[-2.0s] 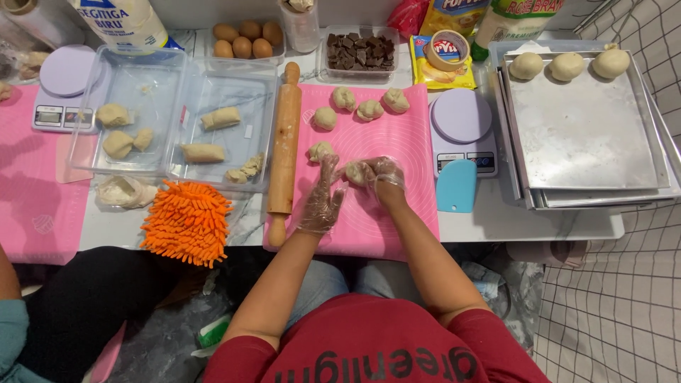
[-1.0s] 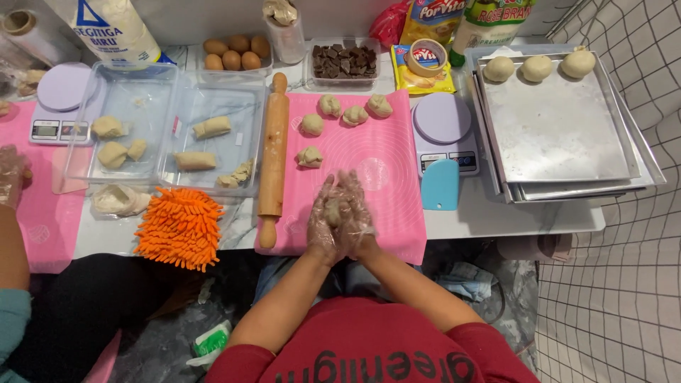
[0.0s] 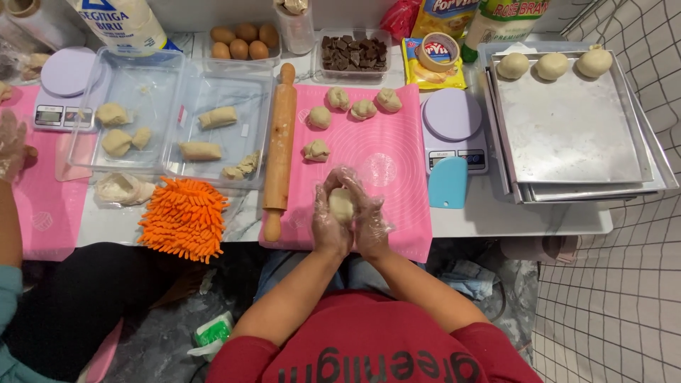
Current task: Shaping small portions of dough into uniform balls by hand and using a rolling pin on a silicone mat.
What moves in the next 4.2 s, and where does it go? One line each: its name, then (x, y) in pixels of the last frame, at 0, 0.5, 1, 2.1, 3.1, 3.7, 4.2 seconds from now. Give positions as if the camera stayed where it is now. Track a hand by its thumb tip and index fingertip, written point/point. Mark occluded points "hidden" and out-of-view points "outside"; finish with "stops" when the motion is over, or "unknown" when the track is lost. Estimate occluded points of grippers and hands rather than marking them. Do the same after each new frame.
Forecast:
pale dough ball: (342, 204) (345, 205) (350, 205) (359, 214) (337, 209) stops
left hand: (317, 184)/(338, 171) (319, 168)/(340, 164) (300, 202)/(332, 169) (285, 194)/(317, 155) (314, 185)/(334, 168) (307, 190)/(327, 166) (310, 192)/(333, 169)
right hand: (354, 193)/(344, 176) (323, 200)/(329, 194) (397, 207)/(358, 171) (357, 215)/(350, 206) (355, 218)/(330, 177) (330, 210)/(324, 187) (354, 218)/(326, 180)

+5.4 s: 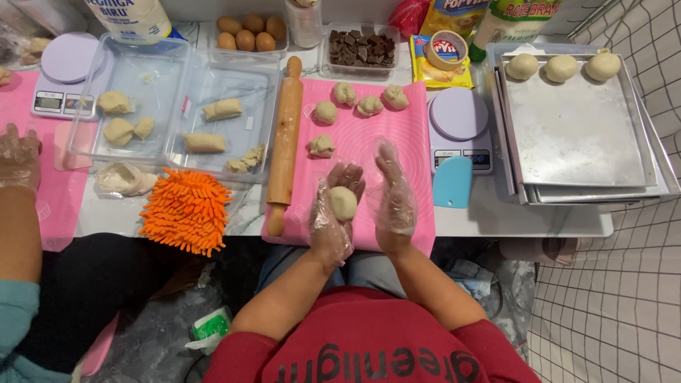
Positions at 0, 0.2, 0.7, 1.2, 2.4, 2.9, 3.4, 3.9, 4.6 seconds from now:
pale dough ball: (342, 203) (344, 205) (351, 210) hidden (351, 224) (351, 212) (353, 223) (346, 213) (346, 208)
left hand: (324, 177)/(340, 165) (342, 195)/(359, 181) (332, 182)/(346, 172) (333, 183)/(352, 174) (288, 165)/(316, 144) (327, 186)/(346, 175) (296, 187)/(333, 168) (318, 184)/(342, 168) (313, 191)/(338, 171)
right hand: (407, 188)/(385, 152) (386, 210)/(390, 173) (356, 221)/(368, 200) (351, 208)/(354, 184) (346, 221)/(341, 196) (355, 187)/(364, 147) (354, 218)/(346, 206) (372, 184)/(380, 154) (381, 199)/(358, 150)

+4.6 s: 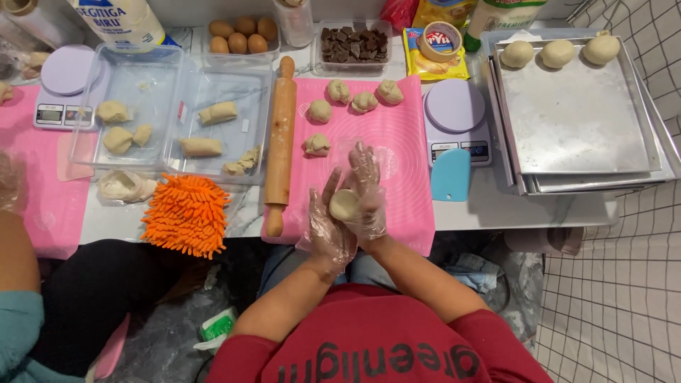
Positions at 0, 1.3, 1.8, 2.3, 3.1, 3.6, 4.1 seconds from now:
pale dough ball: (344, 205) (340, 200) hidden hidden hidden (353, 225) (345, 218)
left hand: (311, 189)/(336, 169) (312, 177)/(340, 162) (327, 213)/(329, 178) (348, 195)/(339, 176) (332, 186)/(344, 175) (296, 185)/(323, 157) (318, 188)/(341, 163)
right hand: (377, 196)/(354, 147) (376, 200)/(383, 158) (370, 201)/(374, 174) (356, 212)/(330, 172) (347, 208)/(334, 172) (360, 230)/(369, 212) (350, 211)/(340, 166)

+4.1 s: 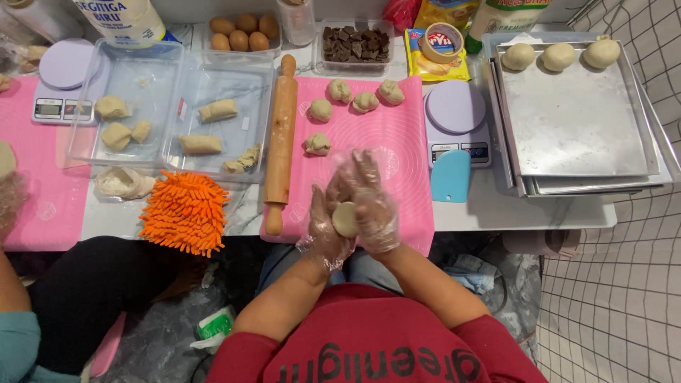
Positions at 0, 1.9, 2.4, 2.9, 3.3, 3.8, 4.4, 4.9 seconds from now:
pale dough ball: (346, 219) hidden (335, 217) (340, 211) (343, 207) hidden hidden (339, 198)
left hand: (319, 189)/(342, 163) (331, 181)/(359, 164) (324, 210)/(337, 165) (353, 180)/(329, 173) (312, 182)/(344, 159) (348, 190)/(341, 170) (309, 177)/(344, 156) (312, 175)/(337, 156)
right hand: (352, 212)/(342, 167) (334, 217)/(324, 186) (338, 218)/(333, 186) (315, 198)/(326, 167) (364, 169)/(361, 151) (361, 214)/(346, 187) (330, 221)/(328, 195) (371, 204)/(338, 161)

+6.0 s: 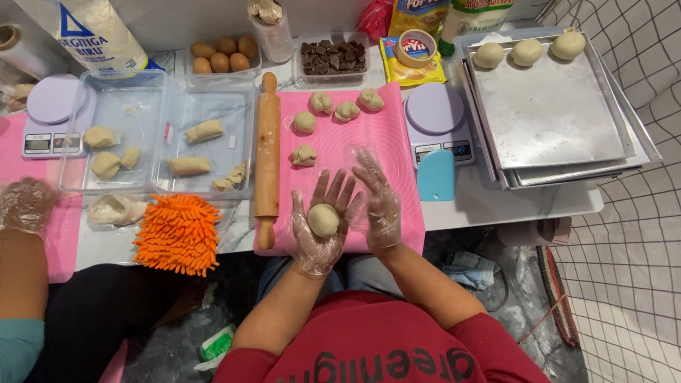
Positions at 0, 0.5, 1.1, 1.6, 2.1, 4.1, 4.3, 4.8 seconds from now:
left hand: (292, 193)/(326, 170) (276, 189)/(306, 155) (326, 194)/(339, 186) (298, 186)/(327, 170) (292, 190)/(325, 165) (282, 190)/(317, 164) (299, 186)/(329, 161) (316, 188)/(337, 172)
right hand: (374, 207)/(345, 168) (324, 234)/(322, 215) (314, 226)/(307, 201) (327, 226)/(324, 185) (309, 237)/(303, 223) (306, 241)/(301, 225) (327, 222)/(317, 208) (320, 223)/(304, 194)

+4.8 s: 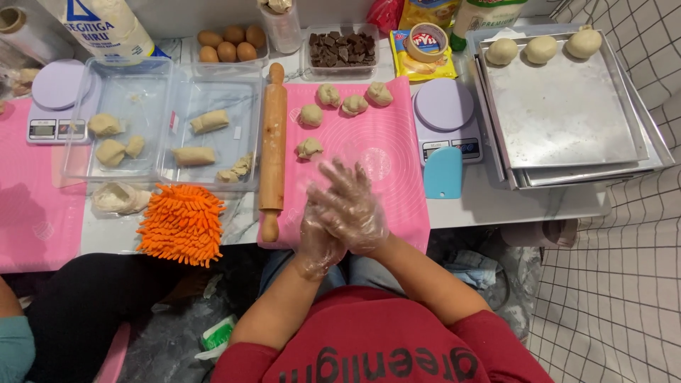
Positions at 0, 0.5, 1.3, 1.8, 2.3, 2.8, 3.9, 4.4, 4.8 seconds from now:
left hand: (322, 184)/(344, 168) (315, 214)/(329, 166) (302, 187)/(324, 166) (310, 182)/(340, 168) (347, 190)/(323, 182) (317, 187)/(335, 182) (324, 202)/(318, 197) (304, 181)/(328, 164) (306, 181)/(335, 164)
right hand: (326, 220)/(310, 190) (307, 195)/(333, 167) (308, 205)/(316, 184) (358, 203)/(343, 165) (332, 217)/(322, 174) (336, 215)/(316, 178) (337, 215)/(329, 173) (382, 193)/(360, 153) (316, 218)/(311, 194)

